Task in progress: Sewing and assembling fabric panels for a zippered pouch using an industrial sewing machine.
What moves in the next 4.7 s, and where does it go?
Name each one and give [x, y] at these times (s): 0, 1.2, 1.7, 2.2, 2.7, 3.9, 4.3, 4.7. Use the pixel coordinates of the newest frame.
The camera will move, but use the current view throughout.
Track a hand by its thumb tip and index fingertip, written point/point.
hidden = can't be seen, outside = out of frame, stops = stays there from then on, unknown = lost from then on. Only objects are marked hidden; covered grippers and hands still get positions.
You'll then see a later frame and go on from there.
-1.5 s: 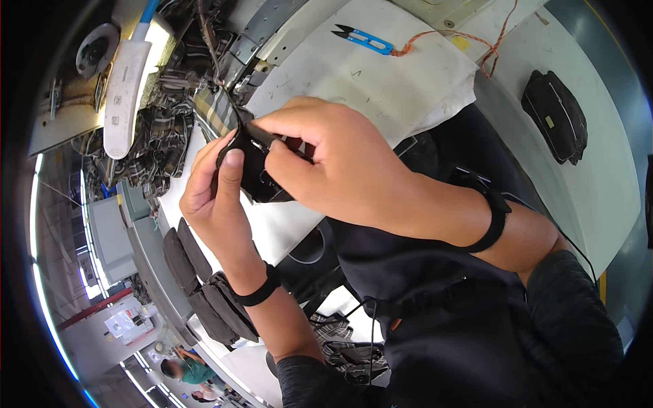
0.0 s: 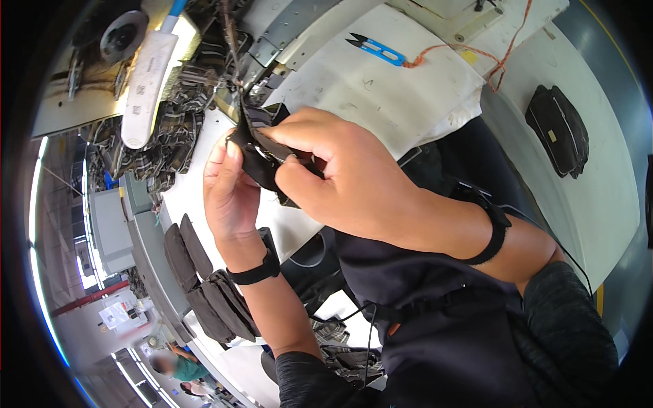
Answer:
plaid zippered pouch body: [260, 148] [243, 142] [229, 125] [227, 115] [259, 137] [254, 157] [270, 159] [275, 149]
left hand: [226, 151]/[239, 128] [274, 157]/[262, 139] [266, 132]/[251, 117] [254, 132]/[244, 107] [227, 131]/[219, 120] [223, 123]/[230, 102] [239, 116]/[235, 101] [248, 125]/[239, 103]
right hand: [288, 164]/[263, 142] [299, 149]/[282, 138] [289, 130]/[269, 118] [280, 128]/[263, 110] [297, 141]/[279, 115] [255, 117]/[260, 114] [256, 114]/[257, 112] [264, 114]/[261, 110]

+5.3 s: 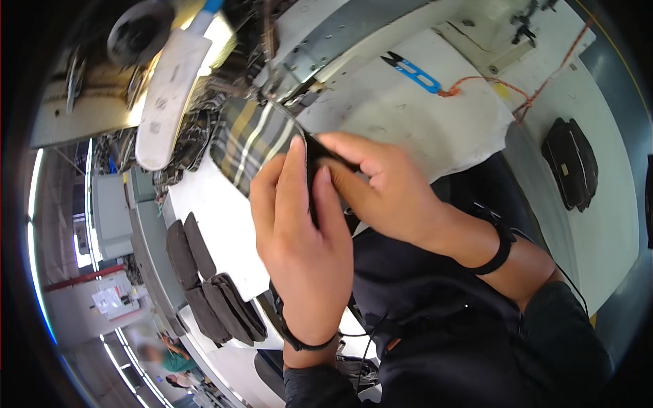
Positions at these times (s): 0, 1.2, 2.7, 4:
plaid zippered pouch body: [267, 148] [251, 136] [263, 136] [278, 186]
left hand: [318, 178]/[297, 145] [304, 159]/[288, 135] [246, 117]/[236, 110] [258, 131]/[263, 116]
right hand: [326, 166]/[310, 149] [316, 156]/[299, 142] [283, 144]/[290, 123] [281, 131]/[286, 138]

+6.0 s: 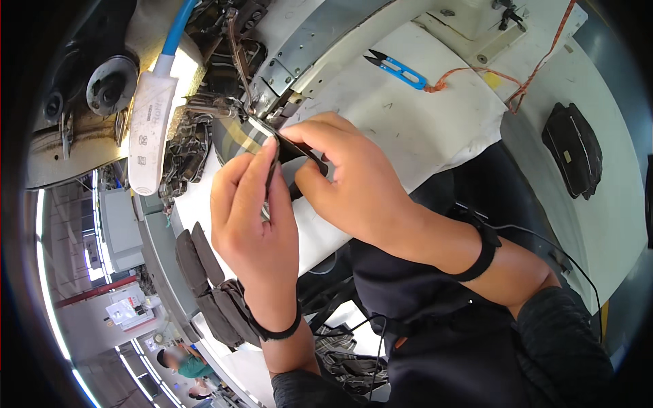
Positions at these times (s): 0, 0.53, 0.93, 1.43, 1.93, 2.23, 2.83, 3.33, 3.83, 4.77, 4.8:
plaid zippered pouch body: [263, 148] [257, 155] [254, 132] [261, 159] [257, 191] [275, 193] [303, 205] [275, 179] [275, 206] [252, 184] [251, 182]
left hand: [271, 171]/[270, 147] [287, 179]/[280, 160] [264, 148]/[255, 129] [244, 161]/[242, 134] [224, 159]/[243, 130] [236, 154]/[247, 129] [256, 142]/[248, 129] [250, 199]/[252, 178] [266, 258]/[238, 220] [238, 229]/[220, 199] [236, 226]/[219, 196]
right hand: [300, 153]/[288, 132] [307, 174]/[294, 161] [283, 143]/[280, 137] [272, 157]/[283, 137] [274, 150]/[277, 136] [271, 141]/[274, 133] [276, 134]/[271, 142] [266, 161]/[270, 159] [288, 174]/[296, 182] [284, 152]/[282, 160] [283, 149]/[281, 158]

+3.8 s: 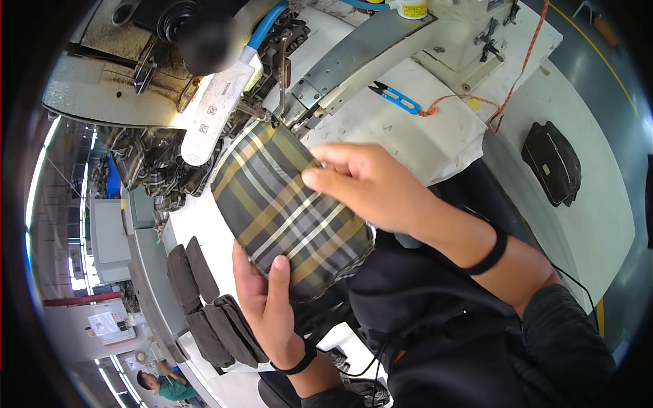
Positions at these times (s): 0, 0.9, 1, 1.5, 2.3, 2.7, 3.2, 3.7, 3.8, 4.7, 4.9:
plaid zippered pouch body: [291, 209] [270, 189] [270, 187] [272, 167] [270, 212] [256, 223] [296, 214] [314, 221] [316, 221] [305, 225] [305, 225]
blue thread snips: [396, 98] [396, 98] [396, 98] [363, 123] [309, 168] [352, 155] [400, 109] stops
left hand: [280, 257]/[250, 223] [252, 230]/[232, 205] [251, 227]/[231, 201] [240, 192]/[228, 175] [271, 254]/[239, 236] [274, 270]/[235, 249] [301, 272]/[294, 268] [299, 252]/[275, 228] [301, 251]/[274, 223] [210, 310]/[196, 305] [211, 293]/[199, 290]
right hand: [308, 177]/[312, 188] [306, 158]/[301, 167] [305, 156]/[300, 166] [373, 111]/[369, 97] [307, 179]/[305, 169] [337, 172]/[337, 165] [367, 175]/[330, 142] [380, 210]/[368, 204] [387, 209]/[373, 206] [469, 232]/[455, 216] [473, 228]/[463, 217]

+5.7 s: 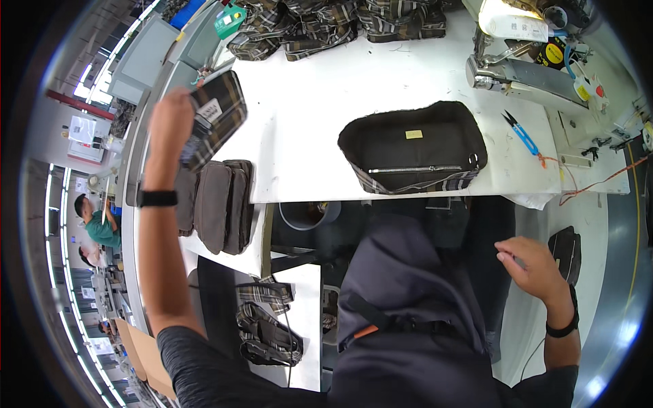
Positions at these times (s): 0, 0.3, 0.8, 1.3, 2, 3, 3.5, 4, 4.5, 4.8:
plaid zippered pouch body: [413, 148] [413, 148] [413, 148] [410, 116] [417, 139] [416, 141] [417, 143] [414, 144] [427, 113] [459, 73]
plaid panel with white label and dark backing: [212, 118] [325, 244] [427, 271] [414, 170] [414, 188] [415, 186] [414, 189] [410, 189] [436, 149] [453, 106]
left hand: [179, 99]/[182, 94] [299, 213]/[294, 202] [401, 237]/[407, 217] [388, 130]/[381, 130] [382, 145]/[376, 141] [385, 147]/[374, 145] [386, 151]/[390, 143] [385, 150]/[388, 143] [403, 97]/[401, 92] [432, 47]/[430, 41]
right hand: [501, 257]/[500, 246] [485, 263]/[495, 226] [459, 236]/[462, 242] [422, 129]/[425, 120] [430, 148]/[438, 143] [431, 150]/[441, 148] [430, 154]/[442, 151] [428, 151]/[437, 150] [448, 134]/[445, 144] [480, 97]/[468, 107]

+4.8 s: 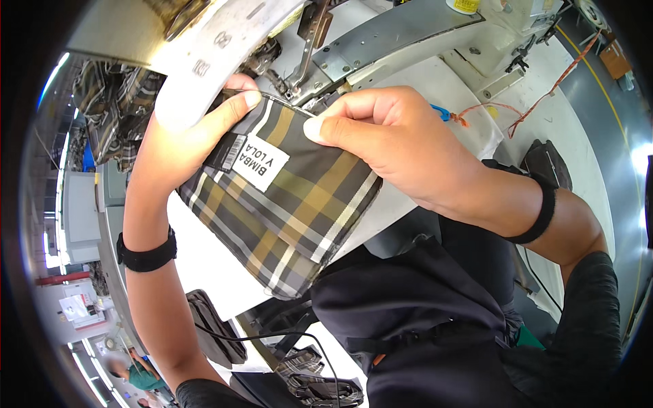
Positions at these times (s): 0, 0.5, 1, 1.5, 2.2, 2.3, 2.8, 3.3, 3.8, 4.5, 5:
plaid zippered pouch body: [284, 110] [284, 102] [272, 193] [280, 164] [321, 193] [323, 196] [301, 174] [269, 150] [297, 169] [291, 151] [303, 159]
plaid panel with white label and dark backing: [276, 189] [268, 169] [251, 175] [257, 159] [269, 133] [265, 130] [259, 107] [247, 103] [254, 100] [225, 101] [212, 112]
left hand: [244, 101]/[242, 91] [243, 77]/[249, 59] [263, 169]/[260, 132] [254, 123]/[256, 107] [302, 187]/[309, 151] [304, 190]/[314, 152] [290, 155]/[296, 124] [237, 117]/[233, 111] [269, 141]/[292, 111] [257, 126]/[278, 105] [280, 116]/[280, 103]
right hand: [313, 132]/[312, 151] [302, 125]/[304, 139] [284, 110]/[288, 120] [294, 135]/[306, 122] [340, 172]/[316, 155] [341, 178]/[316, 156] [317, 154]/[300, 128] [290, 141]/[293, 123] [330, 170]/[299, 143] [326, 147]/[307, 124] [319, 141]/[301, 114]

